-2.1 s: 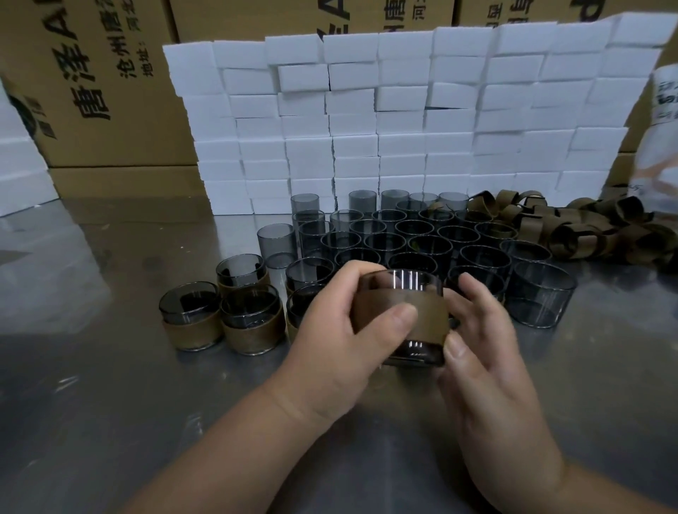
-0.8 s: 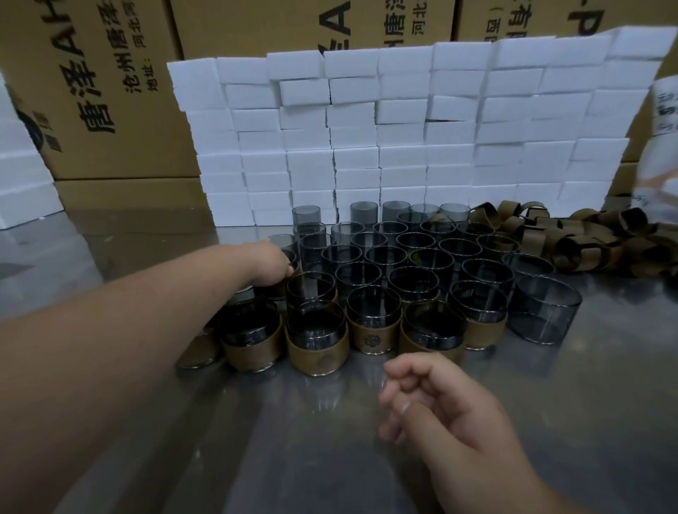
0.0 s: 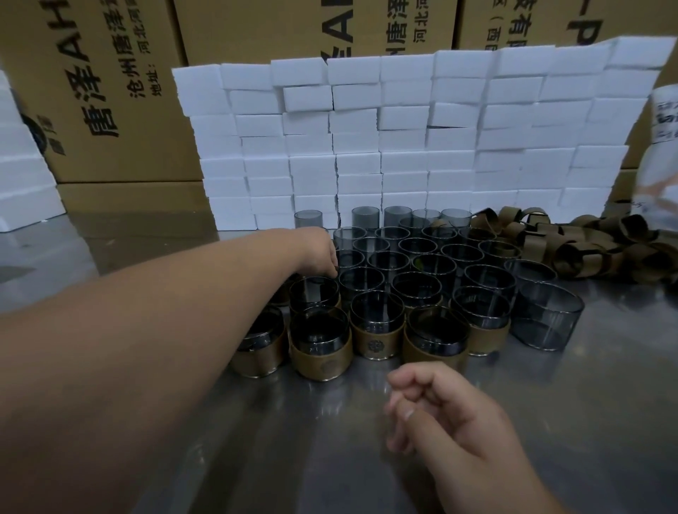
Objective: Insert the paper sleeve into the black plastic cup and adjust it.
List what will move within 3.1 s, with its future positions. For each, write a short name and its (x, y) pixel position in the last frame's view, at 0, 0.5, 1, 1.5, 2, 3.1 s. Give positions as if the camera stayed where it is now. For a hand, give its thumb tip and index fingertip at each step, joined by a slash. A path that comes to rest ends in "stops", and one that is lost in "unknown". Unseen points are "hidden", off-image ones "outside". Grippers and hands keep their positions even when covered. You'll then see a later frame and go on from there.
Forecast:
dark translucent cup: (345, 264) (348, 218) (406, 320) (432, 352) (399, 351) (390, 330)
left hand: (336, 272)/(337, 269) (349, 209)/(351, 211) (368, 303)/(386, 311) (406, 320)/(420, 334) (421, 331)/(400, 301) (438, 343)/(387, 281)
right hand: (390, 412)/(370, 370) (390, 411)/(370, 376) (531, 268)/(515, 240) (577, 302)/(582, 268) (582, 310)/(572, 276) (560, 296)/(551, 242)

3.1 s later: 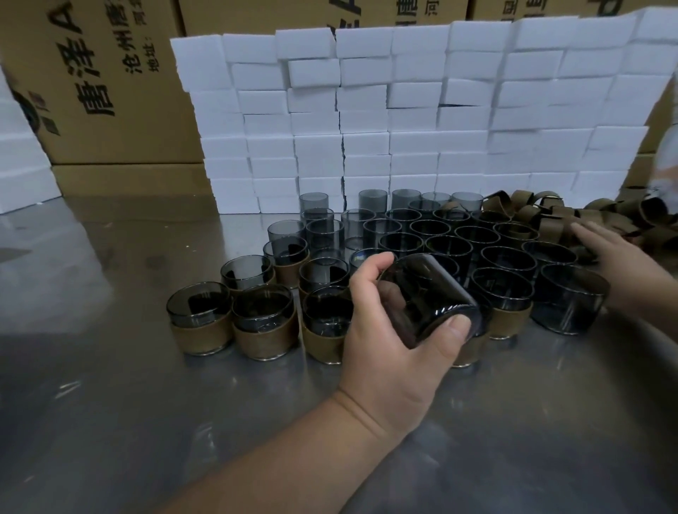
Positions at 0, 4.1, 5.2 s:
dark translucent cup: (429, 301) (468, 286) (468, 288)
left hand: (469, 321)/(409, 257) (441, 299)/(427, 246) (441, 285)/(422, 249)
right hand: (578, 280)/(570, 225) (440, 353)/(449, 288) (457, 342)/(452, 287)

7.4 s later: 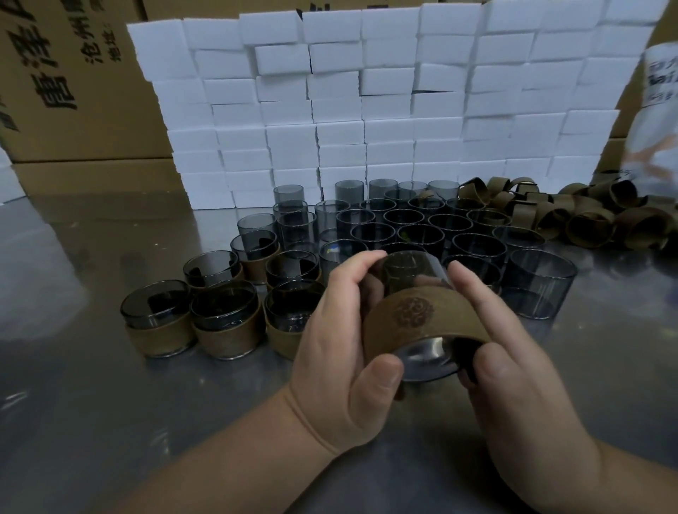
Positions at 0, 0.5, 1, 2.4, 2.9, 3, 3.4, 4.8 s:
dark translucent cup: (418, 315) (425, 313) (430, 311) hidden (420, 334) (421, 334) (424, 337) hidden

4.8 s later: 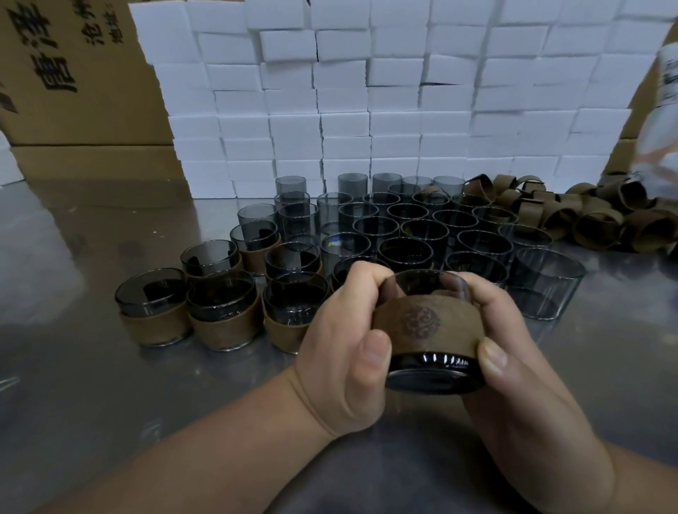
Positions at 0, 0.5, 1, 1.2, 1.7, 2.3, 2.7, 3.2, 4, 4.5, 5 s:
dark translucent cup: hidden (426, 326) (429, 324) (437, 325) (438, 340) (433, 348) (432, 353) (433, 355) (434, 335) (334, 169) (328, 202)
brown paper sleeve with logo: hidden (426, 323) (429, 324) (437, 329) (441, 348) (434, 354) (433, 356) (433, 357) (434, 336) (335, 171) (332, 205)

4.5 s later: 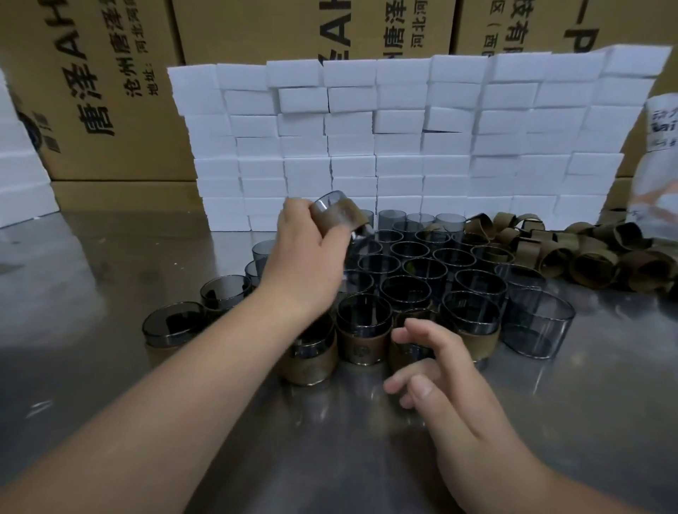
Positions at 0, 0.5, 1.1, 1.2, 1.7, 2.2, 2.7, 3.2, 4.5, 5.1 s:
dark translucent cup: (341, 219) (336, 242) (334, 263) (333, 267) (327, 268) (327, 268) (327, 268) hidden hidden hidden
brown paper sleeve with logo: (342, 219) (339, 243) (340, 269) (339, 272) (323, 277) (323, 277) hidden hidden hidden hidden
dark translucent cup: (307, 259) (307, 259) (307, 259) (307, 259) (307, 259) (310, 255) (314, 170) (380, 257) (362, 250) (358, 254)
left hand: (341, 214)/(328, 217) (346, 241)/(331, 237) (336, 267)/(326, 273) (335, 268)/(323, 277) (299, 242)/(296, 247) (303, 254)/(303, 255) (301, 166)/(295, 170) (376, 246)/(353, 233) (375, 242)/(361, 232) (356, 231)/(354, 196)
right hand: (409, 387)/(390, 323) (395, 401)/(381, 339) (390, 406)/(370, 343) (387, 408)/(367, 343) (384, 414)/(364, 348) (382, 419)/(362, 358) (374, 420)/(358, 366) (486, 259)/(490, 237) (545, 239)/(531, 224) (551, 172)/(538, 182)

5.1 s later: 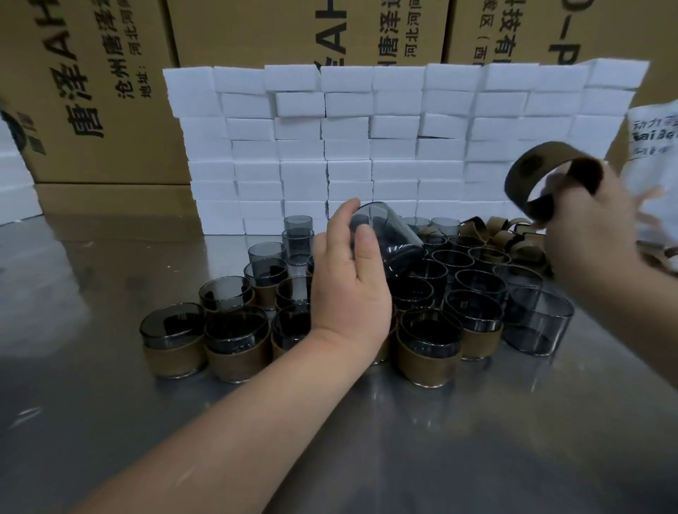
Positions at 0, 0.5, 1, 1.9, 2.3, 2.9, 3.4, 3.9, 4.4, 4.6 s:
dark translucent cup: (386, 240) (397, 243) (416, 247) (431, 251) (430, 240) (429, 237) (422, 236) (423, 239) stops
brown paper sleeve with logo: (551, 180) (457, 283) (467, 273) (437, 251) (432, 238) (429, 239) stops
right hand: (551, 172)/(539, 181) (456, 267)/(449, 222) (457, 263)/(430, 260) (420, 286)/(407, 257) (428, 263)/(410, 231) (432, 251)/(445, 216) (407, 288)/(442, 201) (424, 277)/(443, 208) (421, 272)/(425, 210) (427, 268)/(422, 212)

